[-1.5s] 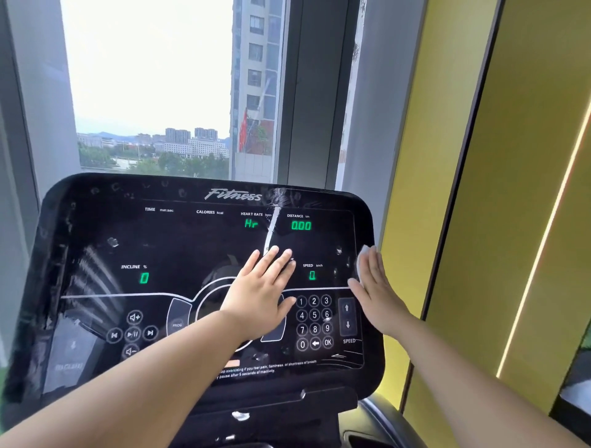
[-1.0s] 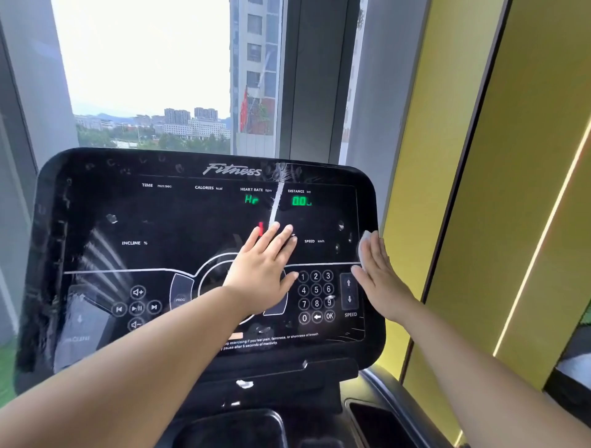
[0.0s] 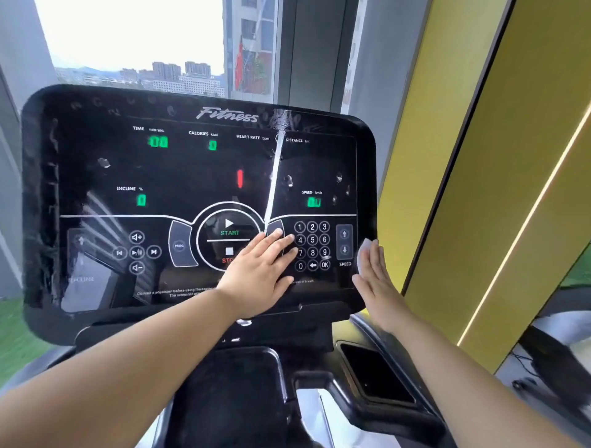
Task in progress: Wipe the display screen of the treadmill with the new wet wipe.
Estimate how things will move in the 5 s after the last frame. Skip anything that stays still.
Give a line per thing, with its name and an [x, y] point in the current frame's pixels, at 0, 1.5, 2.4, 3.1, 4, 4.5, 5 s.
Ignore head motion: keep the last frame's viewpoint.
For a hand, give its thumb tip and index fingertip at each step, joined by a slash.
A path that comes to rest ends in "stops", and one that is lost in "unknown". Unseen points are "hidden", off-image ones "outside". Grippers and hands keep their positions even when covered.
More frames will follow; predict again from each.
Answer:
white wet wipe: [365, 256] [338, 307] [308, 310] [298, 308] [254, 311] stops
left hand: [288, 276]/[282, 256] [224, 324]/[220, 314] [209, 308]/[216, 314] [202, 319]/[216, 312] [152, 331]/[166, 330] [156, 338]/[162, 330] [157, 340]/[162, 334]
right hand: [353, 270]/[361, 240] [344, 326]/[337, 295] [292, 345]/[289, 301] [298, 345]/[281, 306] [264, 355]/[236, 309] [256, 358]/[226, 312] [264, 355]/[231, 317]

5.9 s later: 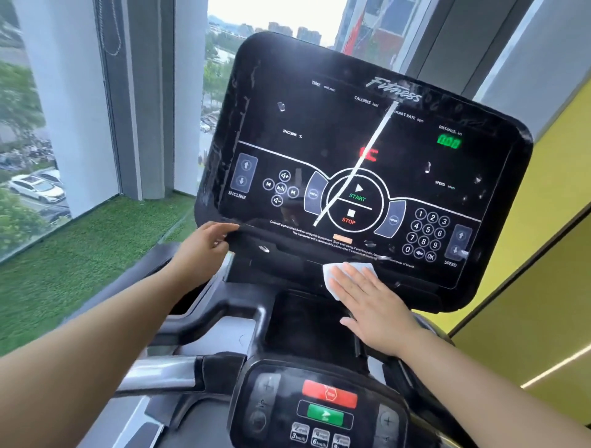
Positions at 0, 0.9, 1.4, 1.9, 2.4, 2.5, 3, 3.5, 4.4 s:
white wet wipe: [347, 278] [286, 259] [291, 260] [302, 262] [257, 248] [281, 259] [251, 246] [308, 269] [229, 229]
left hand: [220, 239]/[238, 224] [223, 245]/[238, 223] [221, 245]/[238, 223] [214, 246]/[232, 231] [210, 250]/[223, 235] [213, 250]/[227, 236] [210, 246]/[225, 237] [226, 240]/[235, 234] [203, 229]/[208, 228]
right hand: [342, 315]/[333, 271] [289, 308]/[273, 259] [290, 310]/[274, 259] [309, 319]/[288, 257] [258, 287]/[238, 244] [290, 309]/[270, 262] [257, 275]/[235, 243] [321, 275]/[294, 268] [230, 217]/[222, 215]

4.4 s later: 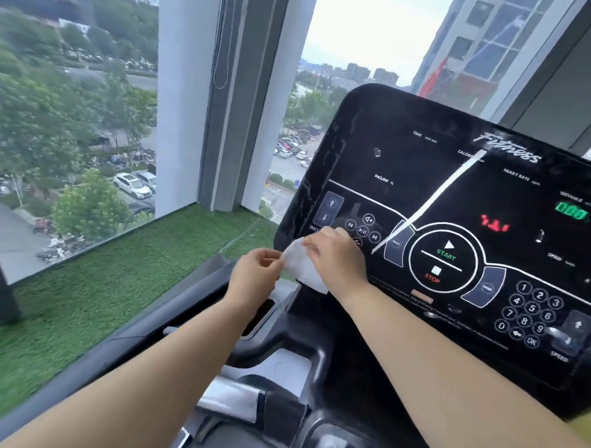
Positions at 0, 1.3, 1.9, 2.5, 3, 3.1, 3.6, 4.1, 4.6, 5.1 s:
white wet wipe: [305, 263] [292, 236] [297, 237] [320, 249] [351, 264] [348, 264] [361, 270] [372, 278] [405, 296] [403, 296]
left hand: [282, 259]/[286, 259] [278, 243]/[284, 227] [282, 238]/[290, 227] [304, 251]/[302, 240] [311, 263]/[310, 245] [316, 262]/[313, 245] [350, 282]/[344, 263] [352, 285]/[340, 259] [349, 292]/[343, 259] [344, 295]/[346, 260]
right hand: [307, 251]/[300, 248] [269, 276]/[281, 228] [271, 274]/[285, 227] [293, 279]/[304, 237] [340, 305]/[341, 256] [335, 302]/[340, 254] [337, 305]/[346, 257] [351, 316]/[361, 267] [395, 338]/[399, 287] [387, 335]/[393, 286]

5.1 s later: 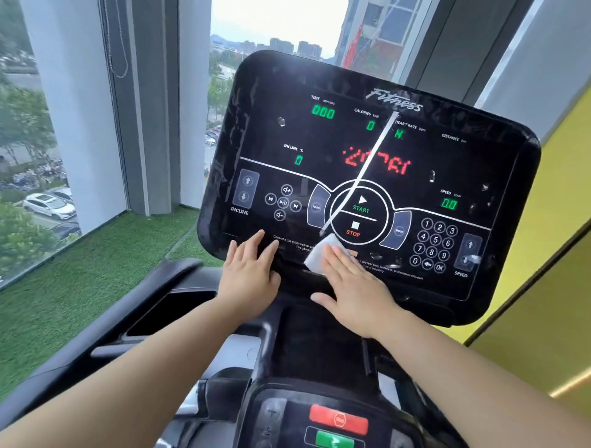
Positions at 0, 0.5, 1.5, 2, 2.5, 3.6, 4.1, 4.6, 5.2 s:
white wet wipe: [327, 255] [326, 255] [359, 268] [395, 273] [415, 276] [444, 281] [443, 272] [438, 257] [437, 256]
left hand: [274, 268]/[274, 234] [287, 281]/[284, 262] [311, 287]/[313, 271] [319, 282]/[327, 248] [319, 285]/[326, 252] [371, 297]/[377, 287] [375, 293]/[378, 283] [376, 292]/[379, 284] [378, 283]/[389, 262]
right hand: [314, 294]/[321, 248] [302, 288]/[324, 245] [327, 284]/[350, 254] [359, 279]/[386, 258] [377, 280]/[412, 265] [407, 282]/[441, 270] [401, 275]/[442, 260] [395, 263]/[436, 246] [398, 264]/[435, 241]

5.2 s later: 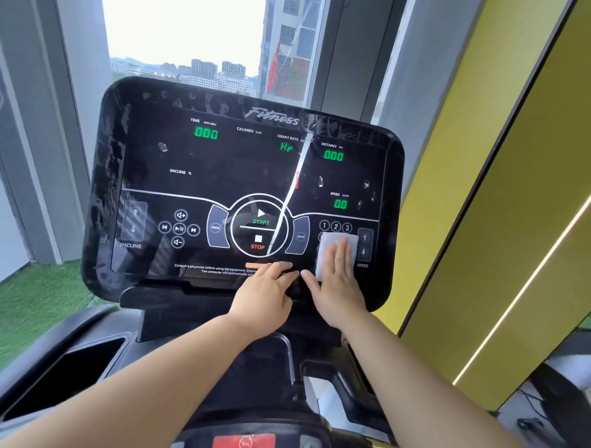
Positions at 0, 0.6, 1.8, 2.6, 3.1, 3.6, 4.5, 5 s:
white wet wipe: [337, 253] [361, 250] [345, 223] [358, 215] [365, 213] [375, 195] stops
left hand: [284, 291]/[297, 268] [278, 287]/[285, 279] [280, 245]/[289, 215] [288, 227]/[296, 194] [300, 218]/[309, 186] [297, 212]/[311, 178] [296, 214]/[309, 182] [295, 214]/[308, 183]
right hand: [303, 268]/[335, 240] [332, 261]/[361, 237] [301, 232]/[337, 207] [330, 232]/[348, 202] [337, 226]/[358, 199] [342, 206]/[367, 181] [341, 209]/[369, 179] [340, 214]/[365, 183]

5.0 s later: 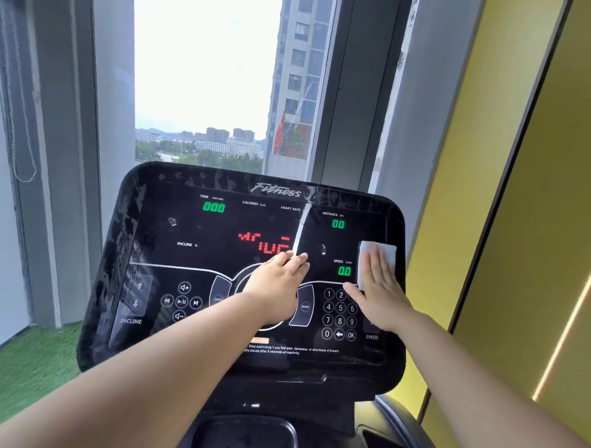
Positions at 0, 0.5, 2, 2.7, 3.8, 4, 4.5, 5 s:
white wet wipe: [377, 262] [372, 264] [345, 244] [331, 238] [316, 262] [331, 242] [329, 245] [321, 238]
left hand: [298, 283]/[311, 251] [299, 283]/[311, 251] [283, 271]/[293, 237] [282, 272]/[292, 236] [282, 272]/[294, 236] [282, 273]/[293, 236] [281, 270]/[294, 236] [250, 252]/[252, 216]
right hand: [344, 282]/[367, 249] [339, 285]/[363, 252] [320, 264]/[333, 231] [300, 261]/[320, 228] [297, 296]/[304, 255] [310, 267]/[319, 231] [307, 270]/[317, 235] [299, 264]/[310, 227]

